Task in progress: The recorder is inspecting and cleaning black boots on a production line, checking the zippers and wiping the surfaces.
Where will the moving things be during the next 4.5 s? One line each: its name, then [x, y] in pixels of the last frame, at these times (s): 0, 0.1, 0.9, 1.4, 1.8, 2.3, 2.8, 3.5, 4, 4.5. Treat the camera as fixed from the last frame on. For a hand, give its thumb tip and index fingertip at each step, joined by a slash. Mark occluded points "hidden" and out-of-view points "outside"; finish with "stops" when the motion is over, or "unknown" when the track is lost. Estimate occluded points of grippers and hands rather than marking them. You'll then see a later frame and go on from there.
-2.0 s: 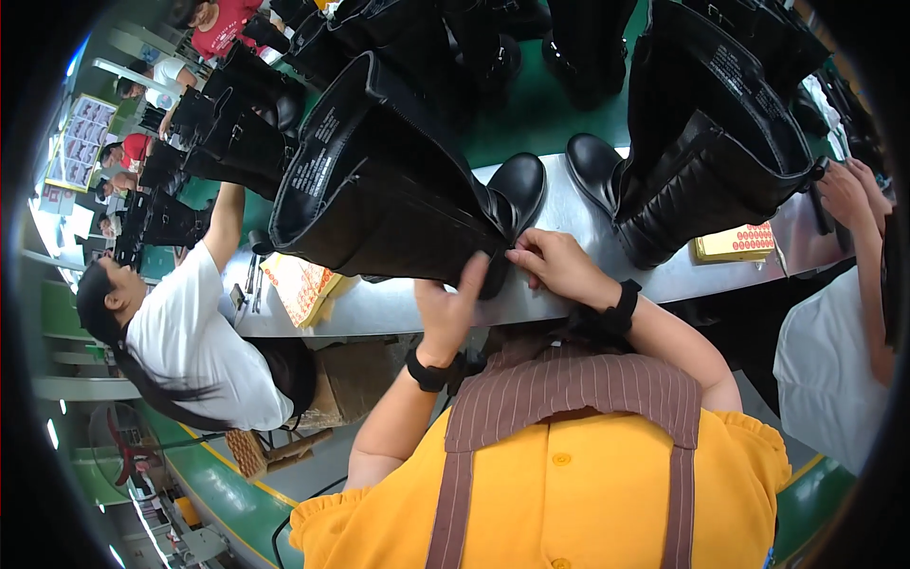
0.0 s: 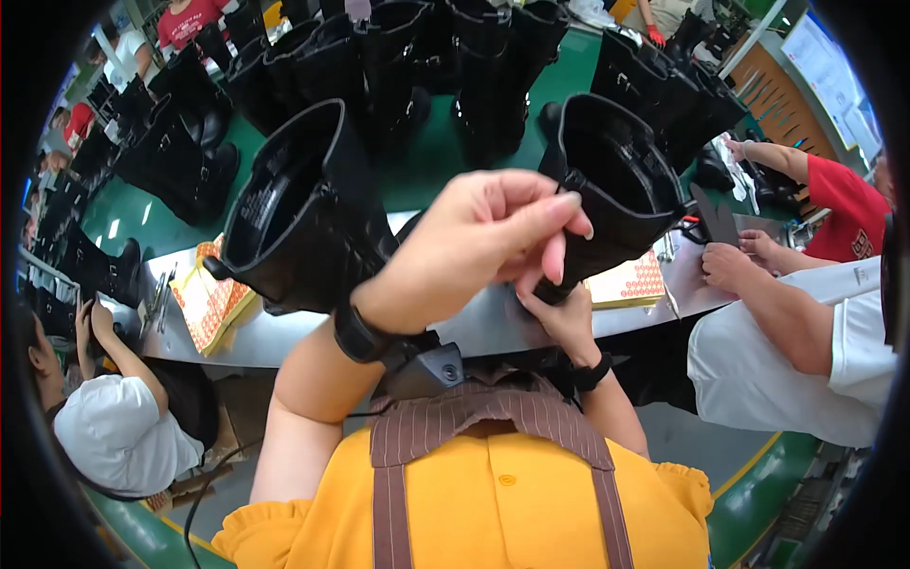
tall black quilted boot: [316, 220] [316, 220] [323, 235] [335, 228] [325, 176] stops
tall black quilted boot: [604, 192] [597, 195] [606, 211] [606, 211] [604, 208] [499, 210] [416, 249] [406, 262] [416, 260] [414, 255]
small gray cleaning block: hidden hidden hidden hidden hidden hidden [587, 225] [529, 210] [520, 219] [522, 230]
left hand: [565, 197]/[579, 236] [522, 287]/[533, 294] [405, 316]/[392, 297] [409, 314]/[395, 296] [396, 315]/[355, 282] [498, 314]/[482, 281] [465, 323]/[462, 295] [456, 315]/[449, 289] [461, 309]/[452, 280] [461, 312]/[452, 276]
right hand: [527, 294]/[539, 272] [527, 297]/[553, 263] [474, 286]/[442, 238] [526, 341]/[550, 342] [531, 300]/[547, 277] [561, 272]/[586, 253] [587, 241]/[595, 244] [522, 215]/[528, 221] [512, 218]/[519, 217] [516, 224]/[522, 226]

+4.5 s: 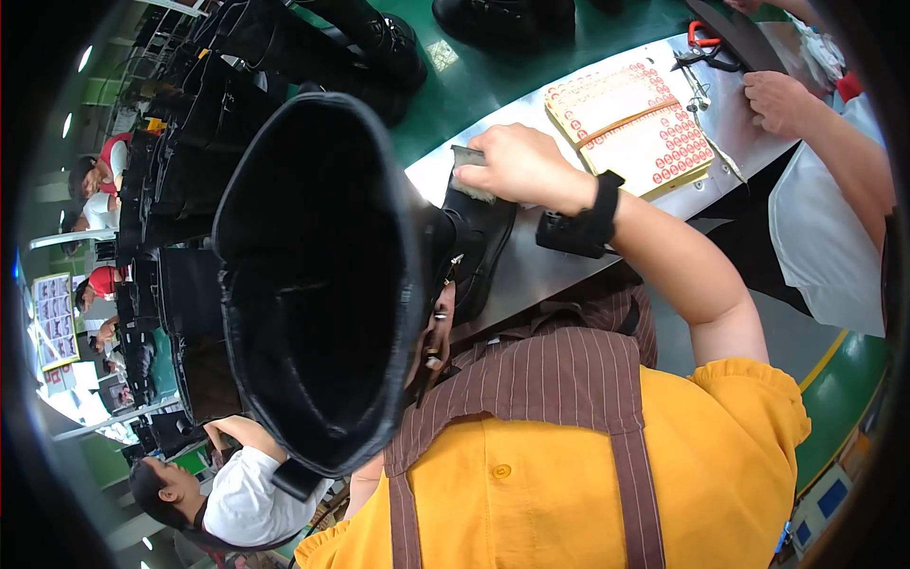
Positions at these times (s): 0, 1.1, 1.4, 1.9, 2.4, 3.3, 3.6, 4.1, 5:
tall black quilted boot: [192, 327] [192, 327] [192, 327] [192, 327] [244, 352] [228, 363] [213, 360] [191, 412] [215, 247]
tall black quilted boot: [353, 282] [364, 246] [352, 179] [452, 106] [586, 106] [552, 133] [580, 126] [425, 247] [449, 41]
small gray cleaning block: [472, 172] [536, 154] [559, 142] [571, 154] stops
left hand: [449, 295]/[420, 264] [447, 284]/[430, 265] [450, 245]/[435, 229] [443, 336]/[395, 347] [380, 298]/[379, 269] [336, 272]/[386, 240] [372, 275]/[385, 238] [415, 278]/[377, 227] [332, 267]/[368, 220]
right hand: [463, 167]/[481, 159] [532, 161]/[550, 150] [562, 154]/[567, 121] [463, 274]/[473, 175] [544, 218]/[524, 204] [534, 215]/[485, 215] [532, 237]/[496, 215] [495, 151]/[490, 119] [561, 157]/[512, 147]

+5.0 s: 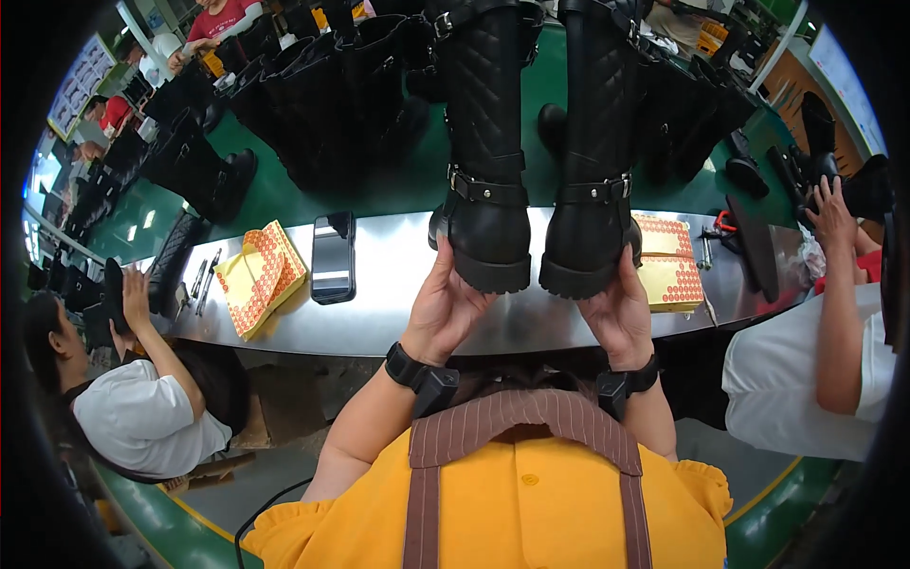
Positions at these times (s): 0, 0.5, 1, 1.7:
tall black quilted boot: [483, 142] [483, 149] [491, 160] [497, 168]
tall black quilted boot: [594, 149] [583, 149] [555, 166] [551, 179]
left hand: [435, 235]/[481, 221] [430, 237]/[469, 222] [446, 251]/[509, 246] [439, 237]/[513, 234]
right hand: [628, 250]/[598, 232] [623, 245]/[598, 234] [594, 254]/[560, 249] [608, 258]/[636, 232]

